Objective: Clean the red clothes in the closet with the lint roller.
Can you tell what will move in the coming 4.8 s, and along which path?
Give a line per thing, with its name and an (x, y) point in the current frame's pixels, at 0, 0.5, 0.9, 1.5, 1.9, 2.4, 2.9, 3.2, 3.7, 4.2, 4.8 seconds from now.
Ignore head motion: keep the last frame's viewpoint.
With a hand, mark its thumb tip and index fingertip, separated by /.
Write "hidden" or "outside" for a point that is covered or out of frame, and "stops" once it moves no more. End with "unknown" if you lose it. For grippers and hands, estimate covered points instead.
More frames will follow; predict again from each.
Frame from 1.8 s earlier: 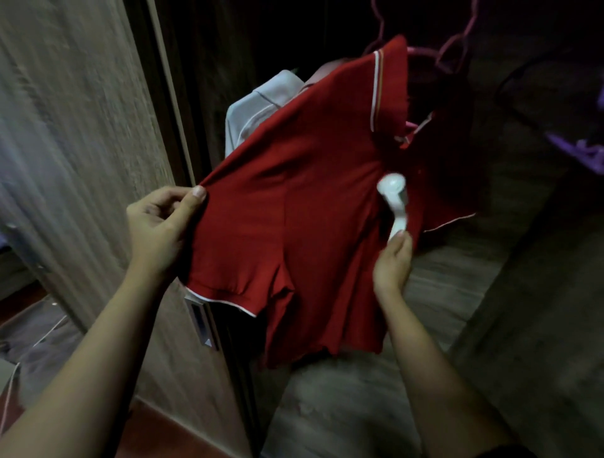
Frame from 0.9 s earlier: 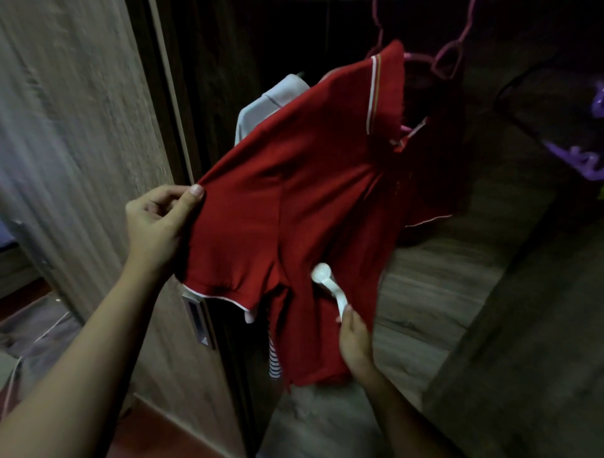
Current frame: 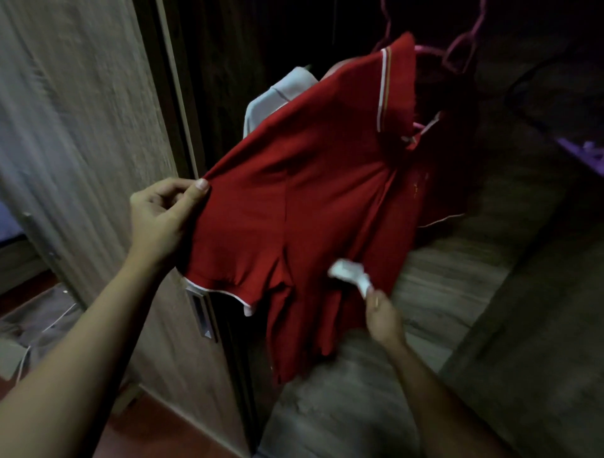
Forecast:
white lint roller: (356, 277) (312, 285) (314, 292) (315, 240) (321, 293) (352, 250) (374, 258) (390, 237) (363, 212) (299, 286) (265, 271)
red polo shirt with white trim: (326, 208) (325, 201) (330, 194) (322, 192) (329, 192) (326, 199) (326, 202) (323, 203) (319, 201) (327, 205) (332, 203)
right hand: (375, 283)/(373, 295) (324, 299)/(327, 308) (325, 302)/(328, 309) (328, 262)/(331, 270) (332, 302)/(338, 308) (358, 274)/(358, 287) (393, 274)/(393, 283) (398, 265)/(396, 272) (382, 237)/(378, 249) (317, 300)/(322, 299) (284, 302)/(285, 301)

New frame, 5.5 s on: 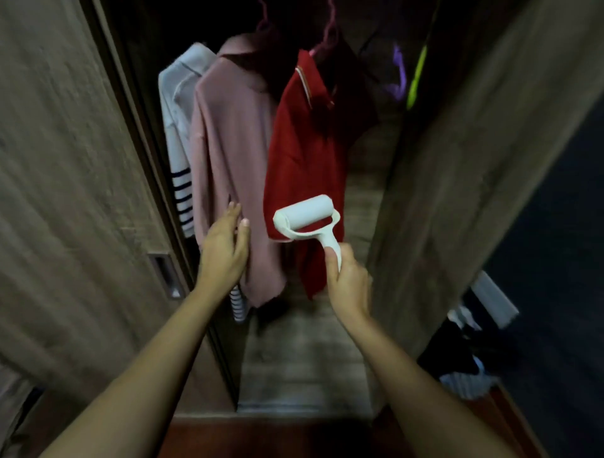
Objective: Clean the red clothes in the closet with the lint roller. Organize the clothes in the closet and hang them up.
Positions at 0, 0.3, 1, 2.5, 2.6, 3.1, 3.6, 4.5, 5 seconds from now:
white lint roller: (311, 225) (412, 311) outside hidden hidden hidden hidden hidden hidden
left hand: (246, 220)/(238, 204) (343, 305)/(330, 282) outside outside outside (597, 6)/outside outside outside outside
right hand: (328, 247)/(332, 250) (445, 356)/(445, 356) outside outside outside outside outside outside outside

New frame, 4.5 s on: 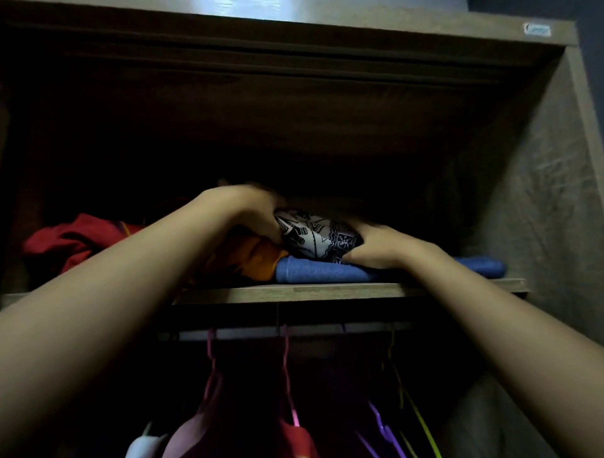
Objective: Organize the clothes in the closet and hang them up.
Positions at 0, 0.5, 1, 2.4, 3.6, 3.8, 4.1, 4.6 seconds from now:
black and white patterned garment: (316, 234) (403, 230) (393, 241) (387, 226) (398, 248) (392, 251) (387, 249) (413, 249)
left hand: (284, 236)/(282, 214) (359, 218)/(363, 210) (358, 245)/(359, 225) (350, 208)/(359, 182) (384, 255)/(376, 220) (380, 248)/(362, 241) (372, 244)/(356, 226) (264, 262)/(265, 222)
right hand: (339, 256)/(337, 218) (449, 218)/(426, 197) (459, 251)/(426, 231) (420, 252)/(403, 214) (425, 259)/(404, 232) (415, 238)/(404, 231) (405, 233)/(393, 222) (327, 326)/(320, 230)

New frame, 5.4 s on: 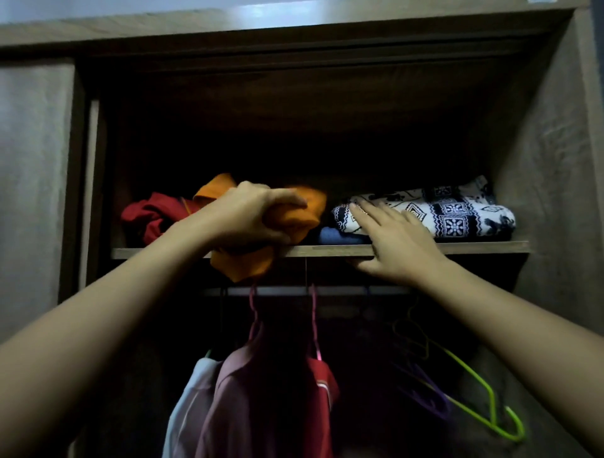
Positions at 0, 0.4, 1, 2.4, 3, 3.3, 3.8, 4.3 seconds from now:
orange T-shirt: (264, 225) (252, 315) outside hidden hidden hidden hidden outside
left hand: (291, 242)/(308, 196) (292, 361)/(304, 298) outside outside outside outside outside outside
right hand: (353, 261)/(352, 199) (355, 382)/(373, 251) outside outside outside outside outside outside

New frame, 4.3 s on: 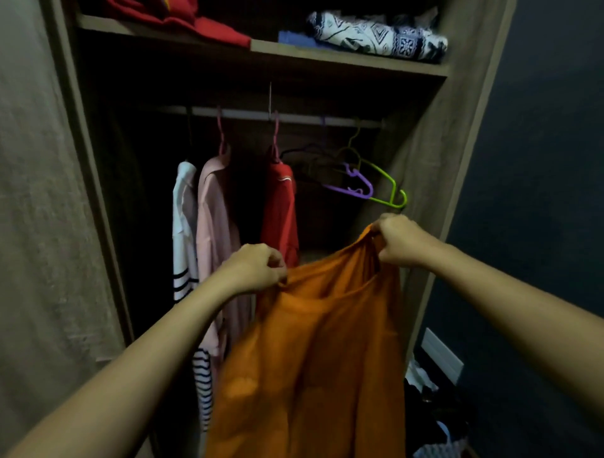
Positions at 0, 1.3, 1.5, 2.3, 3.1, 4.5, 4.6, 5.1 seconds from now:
orange T-shirt: (316, 364) (393, 296) (391, 308) (358, 362) (352, 400) (257, 457) outside (189, 449)
purple plastic hanger: (349, 182) (363, 174) (341, 196) (265, 261) (282, 292) (271, 300) (264, 306) (222, 300)
left hand: (282, 271)/(284, 279) (371, 175)/(363, 160) (343, 213)/(339, 185) (186, 268)/(194, 264) (222, 294)/(226, 284) (179, 337)/(190, 312) (164, 340)/(182, 312) (140, 327)/(146, 310)
right hand: (383, 251)/(375, 242) (397, 224)/(396, 213) (399, 229)/(394, 215) (374, 251)/(366, 224) (322, 276)/(292, 236) (307, 306)/(309, 302) (308, 320)/(303, 310) (301, 330)/(300, 300)

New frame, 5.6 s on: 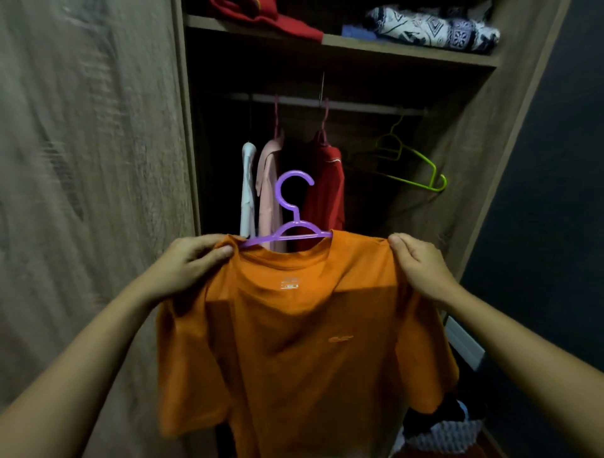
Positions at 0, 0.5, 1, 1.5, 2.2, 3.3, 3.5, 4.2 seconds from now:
red polo shirt with white trim: (327, 194) (327, 194) (327, 194) (327, 194) (327, 194) (322, 219) (337, 192) (337, 192)
orange T-shirt: (307, 345) (264, 337) (302, 346) (301, 357) (382, 276) (355, 225) (365, 201) (365, 201)
purple plastic hanger: (295, 234) (262, 217) (305, 225) (370, 232) (389, 176) (363, 122) (371, 103) (371, 103)
red shirt with yellow stripe: (258, 16) (258, 16) (258, 16) (258, 16) (258, 16) (258, 16) (258, 16) outside
left hand: (238, 248)/(247, 246) (218, 238)/(218, 205) (226, 253)/(228, 243) (316, 255)/(295, 256) (359, 162)/(342, 149) (329, 151)/(318, 143) (347, 90)/(336, 93) (313, 13)/outside
right hand: (389, 235)/(378, 250) (393, 231)/(381, 228) (386, 235)/(381, 252) (343, 236)/(346, 228) (375, 195)/(371, 188) (351, 141)/(354, 138) (354, 125)/(357, 113) (344, 77)/(355, 43)

